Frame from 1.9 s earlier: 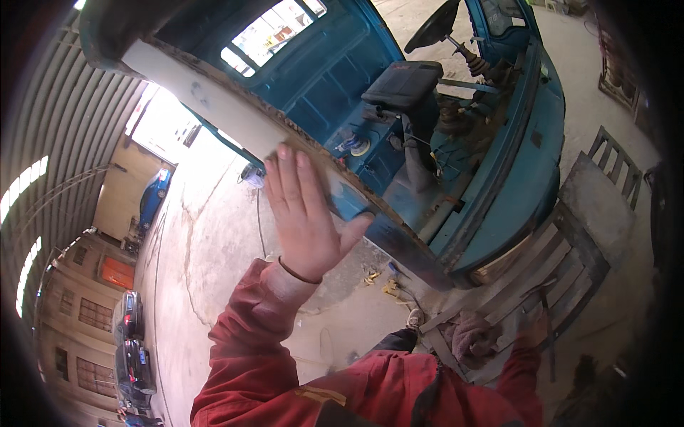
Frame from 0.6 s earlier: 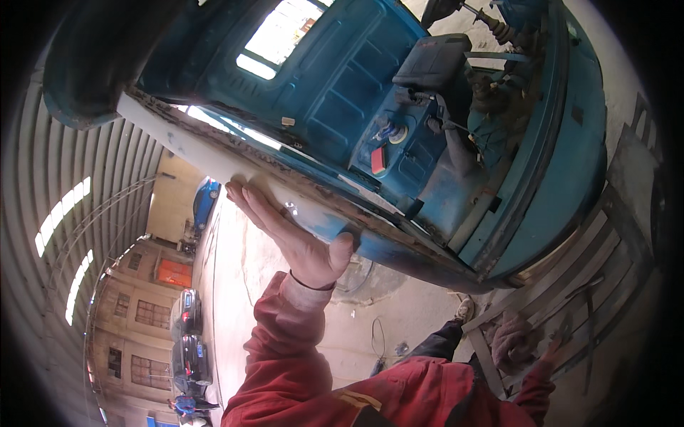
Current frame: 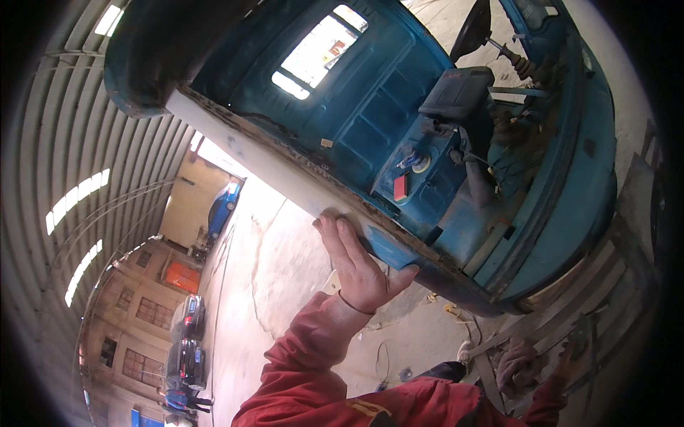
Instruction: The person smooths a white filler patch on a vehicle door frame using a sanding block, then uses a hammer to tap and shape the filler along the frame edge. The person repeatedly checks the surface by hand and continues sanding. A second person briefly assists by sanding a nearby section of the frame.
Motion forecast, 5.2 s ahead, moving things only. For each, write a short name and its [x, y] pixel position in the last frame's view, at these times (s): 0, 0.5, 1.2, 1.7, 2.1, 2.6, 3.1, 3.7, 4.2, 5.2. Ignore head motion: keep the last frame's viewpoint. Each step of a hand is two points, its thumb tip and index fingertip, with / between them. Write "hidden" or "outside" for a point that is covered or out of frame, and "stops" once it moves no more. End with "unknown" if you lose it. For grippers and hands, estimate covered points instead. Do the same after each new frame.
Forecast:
grey-blue sandpaper disc: [575, 344] [544, 290] [351, 176] [355, 188] [353, 203] [339, 168] [366, 170] [383, 226] [388, 213] hidden
left hand: [419, 264]/[337, 219] [426, 269]/[374, 220] [413, 349]/[400, 325] [400, 368]/[387, 356] [413, 374]/[400, 363] [415, 367]/[403, 356] [413, 373]/[402, 364] [419, 359]/[409, 348] [422, 355]/[413, 344] [420, 353]/[411, 341]
right hand: [575, 341]/[584, 334] [536, 308]/[547, 287] [359, 194]/[338, 148] [351, 193]/[336, 151] [346, 203]/[331, 158] [358, 218]/[340, 161] [380, 239]/[360, 189] [359, 259]/[357, 201] [364, 257]/[376, 203] unknown

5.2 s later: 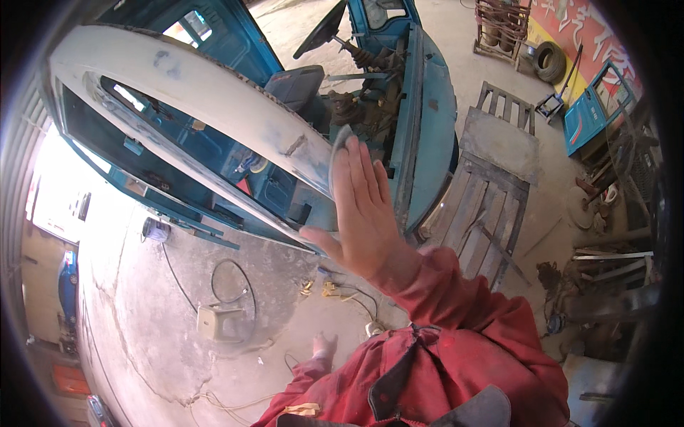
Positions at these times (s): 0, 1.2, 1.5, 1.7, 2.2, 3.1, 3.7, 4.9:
grey-blue sandpaper disc: hidden [344, 160] [306, 133] [298, 125] [257, 86] [245, 82] [326, 151] [259, 86]

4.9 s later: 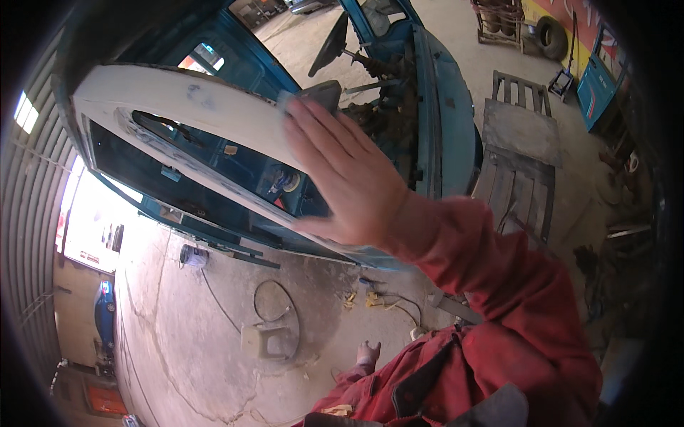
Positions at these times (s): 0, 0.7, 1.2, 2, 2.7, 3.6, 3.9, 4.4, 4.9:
grey-blue sandpaper disc: [285, 108] [312, 126] [285, 108] [305, 124] [353, 170] [357, 167] [324, 145] [357, 161] [354, 157]
right hand: [309, 223]/[301, 132] [327, 230]/[322, 155] [313, 211]/[308, 141] [325, 216]/[315, 157] [341, 221]/[326, 170] [345, 220]/[334, 168] [335, 199]/[312, 158] [345, 221]/[333, 158] [337, 225]/[328, 157]

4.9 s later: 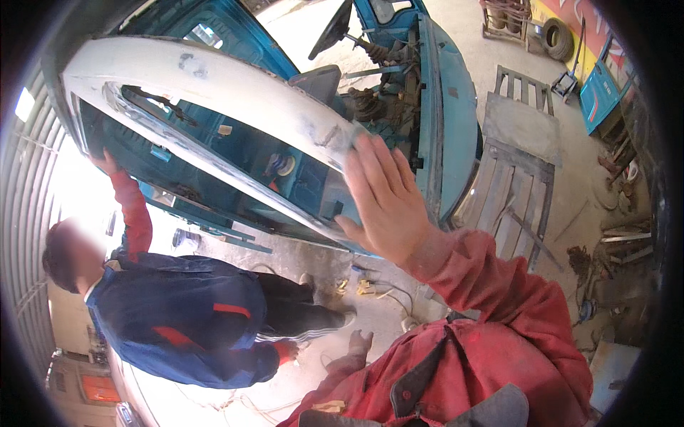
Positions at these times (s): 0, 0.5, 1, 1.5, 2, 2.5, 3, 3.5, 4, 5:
grey-blue sandpaper disc: [357, 139] [321, 109] [280, 84] [439, 198] [508, 228] [459, 184] [399, 126] [375, 135] [358, 149] [351, 129]
left hand: [373, 332]/[359, 330] [371, 336]/[358, 335] [370, 337]/[357, 334] [347, 263]/[325, 241] [332, 158]/[236, 103] [343, 190]/[314, 125] [324, 158]/[326, 132] [200, 62]/[203, 69] [203, 69]/[202, 71] [235, 54]/[224, 58]
right hand: [335, 210]/[329, 137] [324, 210]/[320, 135] [307, 197]/[301, 116] [448, 220]/[441, 187] [513, 234]/[511, 221] [465, 190]/[449, 181] [414, 130]/[382, 113] [401, 143]/[358, 123] [388, 165]/[337, 127] [383, 153]/[332, 114]

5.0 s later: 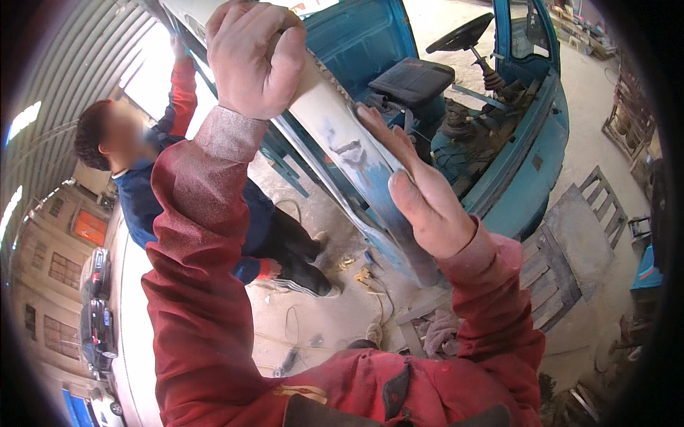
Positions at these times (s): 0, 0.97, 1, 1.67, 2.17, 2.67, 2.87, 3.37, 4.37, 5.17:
grey-blue sandpaper disc: [381, 149] [394, 170] [386, 158] [452, 170] hidden hidden hidden hidden [444, 53] [449, 56]
left hand: [297, 35]/[297, 30] [305, 35]/[304, 21] [303, 37]/[304, 28] [386, 67]/[358, 42] [402, 276]/[405, 239] [321, 366]/[321, 365] [328, 389]/[328, 390] [315, 368]/[319, 370] [326, 382]/[327, 387] [337, 369]/[336, 373]
right hand: [397, 187]/[372, 125] [391, 198]/[372, 128] [392, 191]/[372, 124] [401, 203]/[394, 160] [402, 185]/[404, 156] [401, 180]/[404, 155] [391, 175]/[393, 150] [380, 151]/[380, 127] [472, 59]/[470, 50] [456, 41]/[441, 33]

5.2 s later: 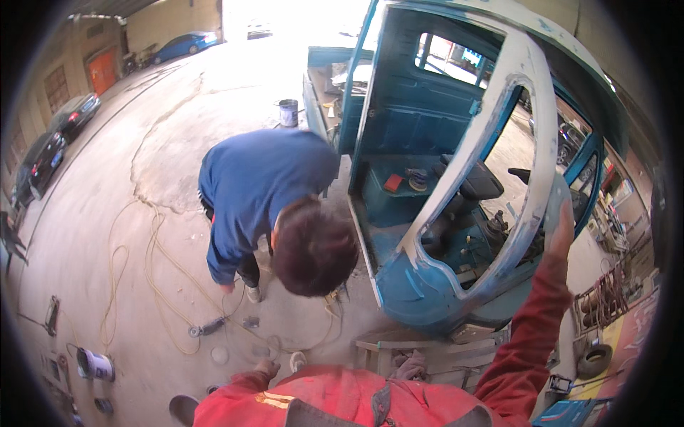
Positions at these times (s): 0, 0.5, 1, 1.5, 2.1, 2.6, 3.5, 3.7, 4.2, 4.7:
grey-blue sandpaper disc: [557, 203] [556, 199] [556, 201] [548, 228] [549, 227] [558, 210] [503, 333] [435, 334] [381, 278] [413, 207]
right hand: [568, 202]/[560, 189] [565, 204]/[558, 192] [564, 205]/[556, 195] [556, 217]/[554, 209] [561, 217]/[557, 207] [566, 208]/[564, 201] [499, 332]/[508, 332] [433, 336]/[438, 324] [370, 294]/[388, 268] [434, 264]/[455, 243]

